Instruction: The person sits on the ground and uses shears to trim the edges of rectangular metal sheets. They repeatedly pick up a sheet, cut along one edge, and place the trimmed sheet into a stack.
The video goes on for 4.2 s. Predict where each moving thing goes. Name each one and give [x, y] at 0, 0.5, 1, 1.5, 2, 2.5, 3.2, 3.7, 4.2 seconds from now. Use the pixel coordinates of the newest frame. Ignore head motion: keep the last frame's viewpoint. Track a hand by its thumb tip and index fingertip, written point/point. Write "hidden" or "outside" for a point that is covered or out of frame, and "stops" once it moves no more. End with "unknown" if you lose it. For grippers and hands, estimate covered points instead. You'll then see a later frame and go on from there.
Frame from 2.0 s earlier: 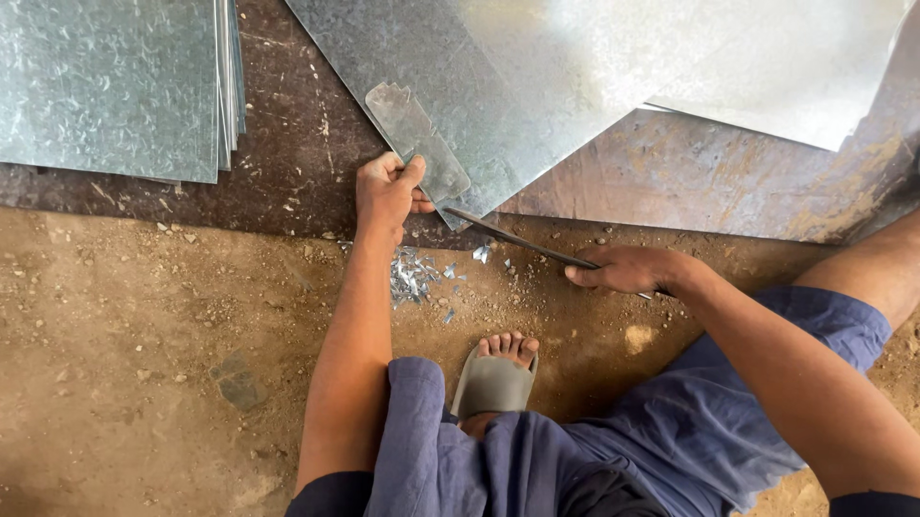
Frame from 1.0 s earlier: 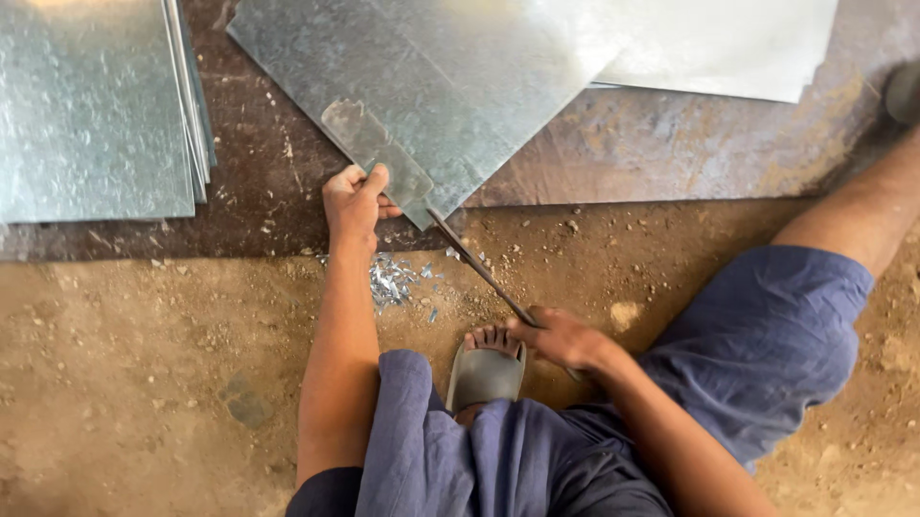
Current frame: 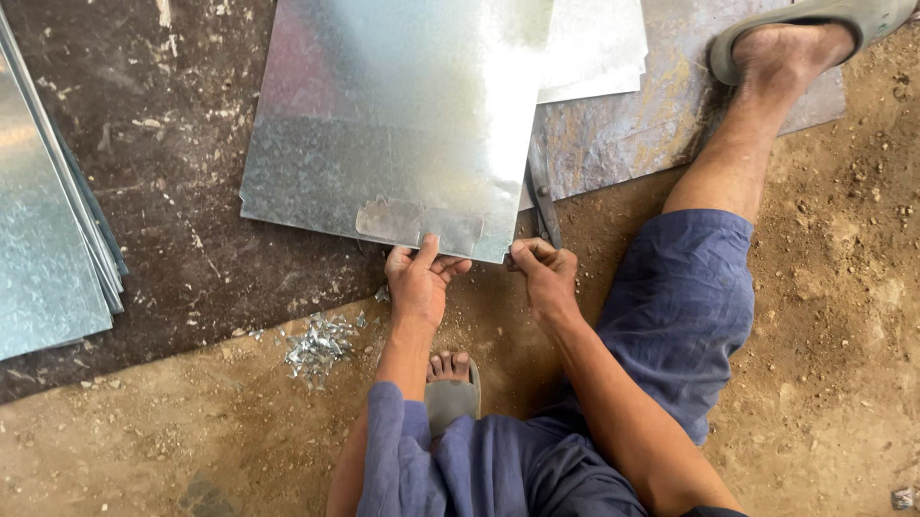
small notched metal template: [420, 225] [413, 227] [404, 253] [395, 299] stops
rectangular galvanized metal sheet: [400, 101] [397, 109] [399, 81] [430, 68] outside [543, 26] stops
rectangular galvanized metal sheet: [36, 230] [36, 230] [36, 230] [36, 230] [36, 230] [36, 230] [36, 230] hidden [49, 208]
left hand: [432, 235]/[435, 234] [427, 234]/[422, 232] [415, 267]/[420, 266] [338, 269]/[340, 257] [389, 163]/[381, 149] [389, 168]/[387, 171] [139, 272]/[71, 277] outside [335, 265]/[346, 266]
right hand: [513, 246]/[512, 248] [472, 266]/[470, 272] [484, 238]/[480, 239] [533, 235]/[530, 233] [618, 145]/[642, 148] [614, 143]/[617, 136] [499, 276]/[495, 279] [547, 267]/[540, 273] [419, 218]/[411, 246]

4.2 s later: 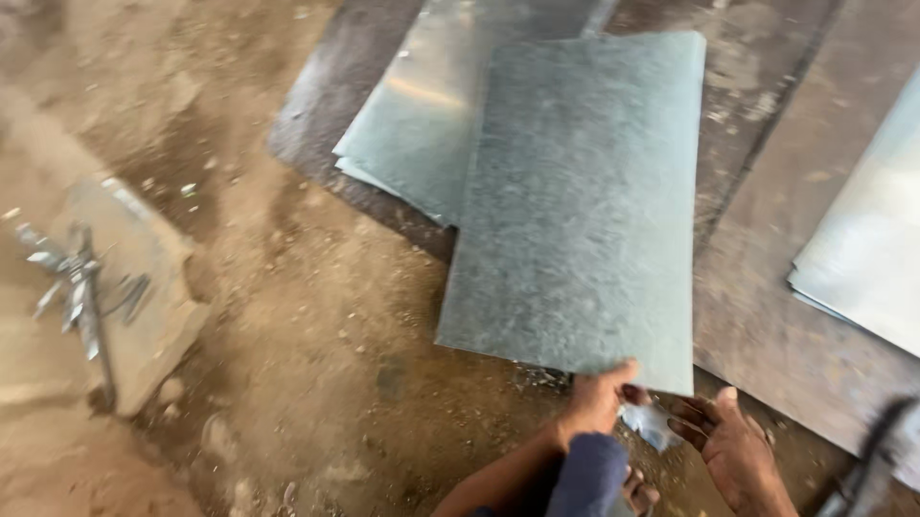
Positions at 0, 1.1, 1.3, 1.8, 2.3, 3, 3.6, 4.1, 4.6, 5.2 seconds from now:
long dark metal shears: [877, 460] [877, 460] [877, 460] [877, 460] [877, 460] [877, 460] [877, 460] [878, 501] outside [793, 516]
small notched metal template: [645, 424] [645, 424] [645, 424] [733, 419] [767, 421] [763, 419] [739, 407] stops
rectangular galvanized metal sheet: [582, 208] [768, 277] [748, 269] [794, 268] [843, 268] [861, 268] [840, 272] [843, 265] [828, 263] [804, 262]
left hand: [631, 359]/[637, 368] [586, 315]/[584, 322] [625, 396]/[624, 389] [740, 403]/[756, 402] [771, 450]/[801, 436] [770, 444]/[791, 435] [786, 435]/[786, 436] [780, 431]/[779, 413] [788, 433]/[793, 431] [787, 429]/[792, 425]
right hand: [729, 391]/[692, 400] [794, 450]/[790, 452] [794, 437]/[796, 434] [792, 455]/[812, 438] [795, 458]/[809, 444] [795, 459]/[807, 451] [826, 453]/[829, 462] outside outside outside

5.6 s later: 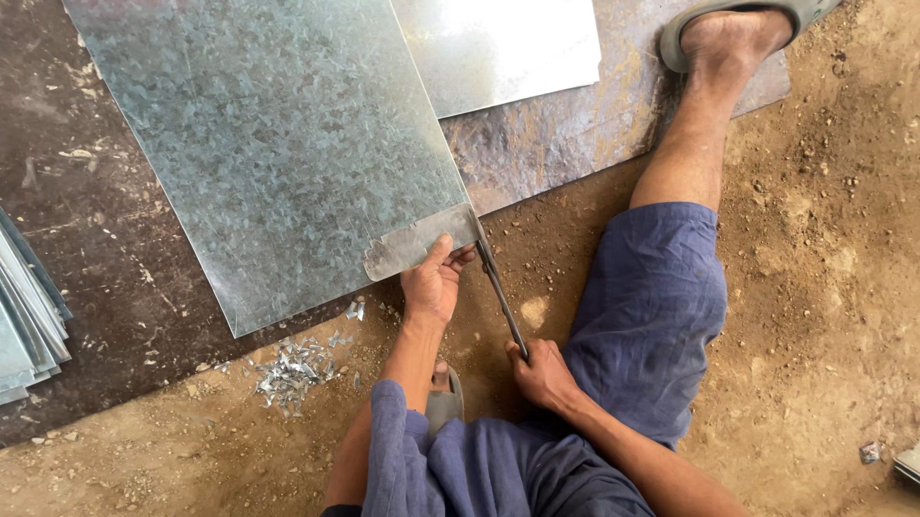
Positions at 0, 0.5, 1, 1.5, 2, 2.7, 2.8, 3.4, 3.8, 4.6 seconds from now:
long dark metal shears: [496, 284] [495, 285] [496, 286] [507, 305] [444, 305] [368, 295] [367, 296] [350, 297] [394, 343] [516, 233]
small notched metal template: [420, 243] [404, 234] [403, 234] [364, 232] [226, 254] [209, 250] [210, 251] [211, 252] [213, 255] [367, 244]
rectangular galvanized metal sheet: [273, 136] [273, 137] [273, 141] [250, 144] [243, 145] [223, 174] [224, 174] [222, 175] [252, 156] [329, 125]
left hand: [445, 239]/[450, 236] [411, 232]/[442, 226] [410, 232]/[442, 228] [398, 231]/[389, 214] [238, 265]/[229, 275] [216, 263]/[223, 285] [217, 263]/[223, 286] [217, 263]/[221, 285] [222, 263]/[221, 284] [387, 252]/[386, 256]
right hand: [507, 340]/[523, 367] [499, 332]/[503, 346] [498, 331]/[516, 356] [521, 360]/[500, 356] [495, 334]/[509, 334] [419, 300]/[438, 281] [415, 303]/[430, 278] [408, 299]/[438, 289] [439, 367]/[455, 380] [469, 252]/[468, 257]

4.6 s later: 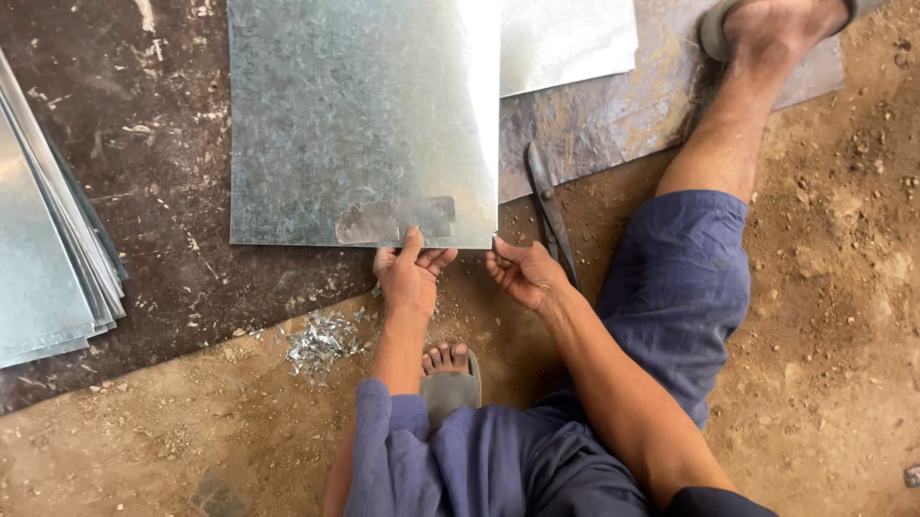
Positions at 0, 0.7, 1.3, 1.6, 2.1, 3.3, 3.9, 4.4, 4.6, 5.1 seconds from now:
small notched metal template: [395, 221] [401, 220] [416, 269] [449, 284] [449, 284] [449, 284] [450, 278] [429, 205] [440, 201] [446, 229]
rectangular galvanized metal sheet: [365, 103] [366, 121] [368, 100] [373, 90] [416, 57] [341, 92] [329, 58] [328, 69] [332, 100] [318, 107]
left hand: [414, 228]/[412, 233] [414, 225]/[413, 228] [433, 273]/[441, 276] [440, 279]/[433, 272] [398, 214]/[397, 211] [320, 282]/[329, 295] [436, 294]/[451, 269] [408, 209]/[409, 190] [426, 205]/[425, 187] [446, 254]/[449, 235]
right hand: [494, 232]/[493, 237] [439, 258]/[439, 259] [499, 225]/[495, 225] [489, 216]/[485, 220] [507, 236]/[501, 151] [504, 241]/[501, 243] [491, 222]/[492, 215] [484, 229]/[478, 210] [477, 235]/[479, 213] [477, 241]/[479, 222]

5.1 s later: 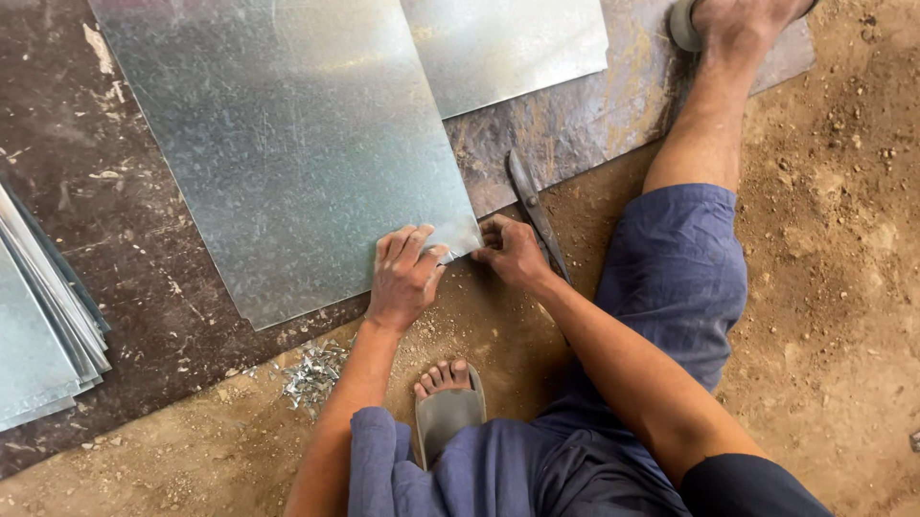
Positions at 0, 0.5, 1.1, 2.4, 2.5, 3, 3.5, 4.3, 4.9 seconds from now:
long dark metal shears: [536, 215] [536, 215] [536, 215] [536, 215] [536, 215] [533, 240] [543, 252] [519, 278] [518, 279]
small notched metal template: [438, 243] [442, 243] [441, 243] [422, 255] [424, 255] [427, 254] [434, 244] [438, 235] [429, 230]
left hand: [441, 268]/[442, 249] [441, 269]/[445, 252] [443, 269]/[446, 252] [446, 256]/[445, 243] [448, 252]/[442, 236] [451, 249]/[443, 234] [459, 240]/[457, 228] [468, 231]/[471, 227] [445, 225]/[463, 222]
right hand: [471, 252]/[471, 232] [473, 253]/[476, 236] [474, 253]/[475, 235] [476, 245]/[478, 246] [482, 246]/[484, 246] [536, 294]/[542, 289] [533, 314]/[532, 334] [531, 338]/[538, 361] [525, 333]/[522, 340]

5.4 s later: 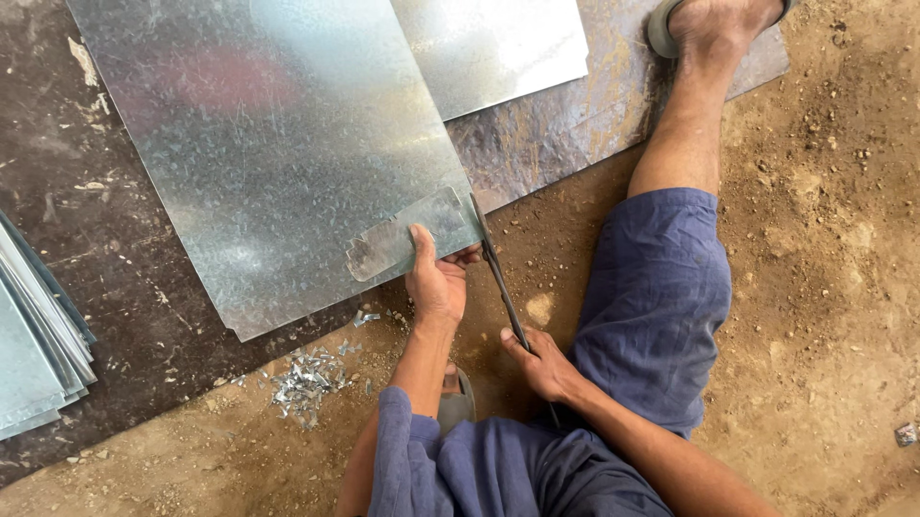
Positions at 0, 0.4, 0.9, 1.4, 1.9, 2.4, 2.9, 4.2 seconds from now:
long dark metal shears: [500, 283] [503, 305] [469, 295] [412, 293] [402, 288] [387, 287] [460, 300] [505, 222]
small notched metal template: [407, 234] [377, 238] [248, 278] [229, 269] [226, 271] [227, 272] [229, 270] [371, 268]
rectangular galvanized metal sheet: [277, 136] [265, 144] [255, 151] [246, 178] [248, 186] [246, 186] [257, 154] [363, 138]
left hand: [414, 230]/[446, 223] [413, 223]/[412, 215] [264, 273]/[253, 276] [246, 270]/[244, 285] [244, 272]/[240, 288] [246, 272]/[241, 291] [249, 270]/[246, 284] [388, 265]/[383, 263]
right hand: [503, 330]/[519, 351] [520, 365]/[502, 358] [497, 347]/[486, 339] [445, 303]/[471, 297] [431, 294]/[463, 289] [434, 286]/[475, 284] [485, 336]/[493, 355] [510, 247]/[508, 254]

